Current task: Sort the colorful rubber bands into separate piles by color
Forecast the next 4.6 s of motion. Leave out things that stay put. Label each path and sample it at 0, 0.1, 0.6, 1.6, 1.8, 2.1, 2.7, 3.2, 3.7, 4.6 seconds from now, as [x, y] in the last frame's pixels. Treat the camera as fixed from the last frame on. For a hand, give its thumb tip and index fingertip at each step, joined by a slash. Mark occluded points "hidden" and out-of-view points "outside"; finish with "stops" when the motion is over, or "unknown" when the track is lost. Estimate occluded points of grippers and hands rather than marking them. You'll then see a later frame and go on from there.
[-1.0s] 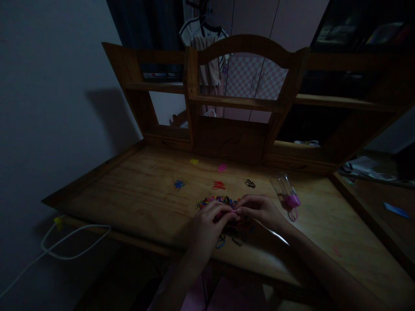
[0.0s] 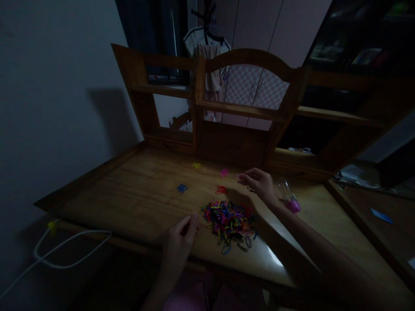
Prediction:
pink rubber band: [239, 181] [232, 174] [226, 171] hidden hidden hidden hidden hidden hidden hidden
left hand: [197, 217]/[197, 232] [196, 217]/[197, 233] [198, 219]/[197, 234] [205, 221]/[206, 222] [213, 216]/[214, 217] [214, 216]/[215, 216] [220, 219]/[215, 224] [219, 220]/[216, 225] [222, 220]/[217, 227] [218, 217]/[216, 223]
right hand: [243, 175]/[243, 176] [236, 169]/[236, 170] [228, 169]/[228, 169] [250, 197]/[246, 196] [248, 202]/[243, 201] [243, 207]/[239, 206] [248, 203]/[244, 204] [253, 204]/[249, 203] [263, 225]/[257, 215] [254, 209]/[256, 212]

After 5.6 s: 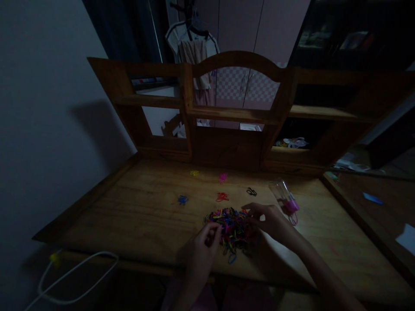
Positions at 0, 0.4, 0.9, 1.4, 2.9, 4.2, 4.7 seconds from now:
blue rubber band: hidden hidden hidden hidden hidden [223, 223] [233, 212]
left hand: [220, 229]/[221, 232] [220, 230]/[221, 233] [219, 229]/[221, 233] [219, 230]/[221, 233] [219, 230]/[221, 234] [218, 231]/[220, 228] [210, 227]/[213, 225]
right hand: [248, 219]/[242, 209] [235, 223]/[229, 219] [233, 222]/[229, 220] [236, 220]/[233, 221] [231, 218]/[231, 217] [227, 219]/[229, 223] [234, 214]/[235, 217]

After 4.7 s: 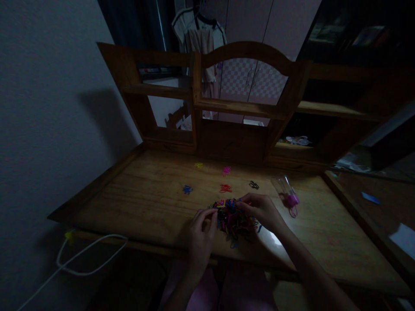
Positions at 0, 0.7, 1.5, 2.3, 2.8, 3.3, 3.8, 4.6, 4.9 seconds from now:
blue rubber band: [237, 202] [240, 201] [244, 198] [202, 189] [189, 184] hidden hidden hidden hidden
blue rubber band: [217, 210] [218, 223] [213, 219] [181, 207] [184, 209] [184, 194] hidden hidden hidden
left hand: [215, 215]/[217, 213] [218, 226]/[219, 223] [212, 224]/[215, 223] [180, 213]/[179, 208] [183, 214]/[181, 210] [183, 198]/[183, 195] [198, 207]/[195, 208] [224, 222]/[226, 217] [222, 218]/[226, 217]
right hand: [238, 203]/[239, 206] [240, 202]/[243, 203] [243, 203]/[246, 198] [206, 192]/[205, 190] [193, 188]/[193, 182] [255, 174]/[253, 179] [273, 182]/[271, 179] [272, 184]/[268, 181] [270, 185]/[268, 181]

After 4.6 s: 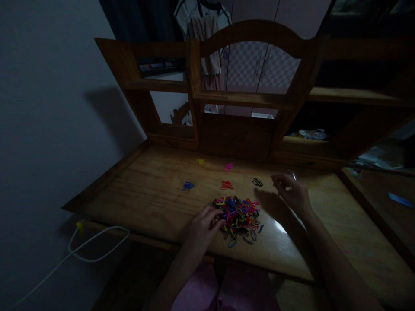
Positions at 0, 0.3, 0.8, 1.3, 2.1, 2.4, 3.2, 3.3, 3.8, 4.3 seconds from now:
left hand: [222, 220]/[225, 215] [221, 216]/[225, 215] [224, 216]/[226, 215] [220, 213]/[222, 214] [214, 211]/[217, 210] [214, 214]/[218, 210] [212, 215]/[217, 210] [211, 215]/[217, 209] [211, 215]/[216, 209] [213, 215]/[215, 216]

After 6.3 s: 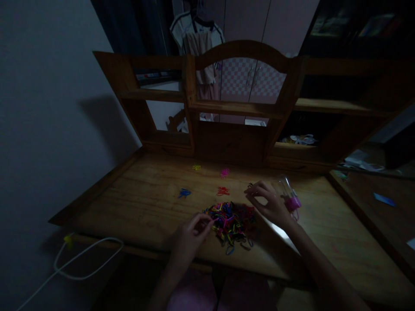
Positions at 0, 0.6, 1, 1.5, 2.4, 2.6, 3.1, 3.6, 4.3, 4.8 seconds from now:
pink rubber band: hidden hidden hidden hidden hidden hidden [216, 222] [216, 221] [229, 193] [226, 172]
left hand: [213, 223]/[212, 223] [220, 227]/[219, 227] [217, 223]/[216, 225] [215, 224]/[214, 226] [214, 223]/[215, 226] [215, 223]/[216, 228] [216, 226]/[219, 227] [214, 224]/[216, 224] [212, 222]/[214, 216] [213, 224]/[219, 225]
right hand: [250, 198]/[245, 196] [230, 225]/[224, 227] [226, 226]/[223, 227] [223, 225]/[222, 224] [222, 226]/[221, 224] [222, 226]/[221, 226] [223, 224]/[218, 226] [223, 225]/[219, 225] [234, 194]/[231, 194] [231, 171]/[228, 170]

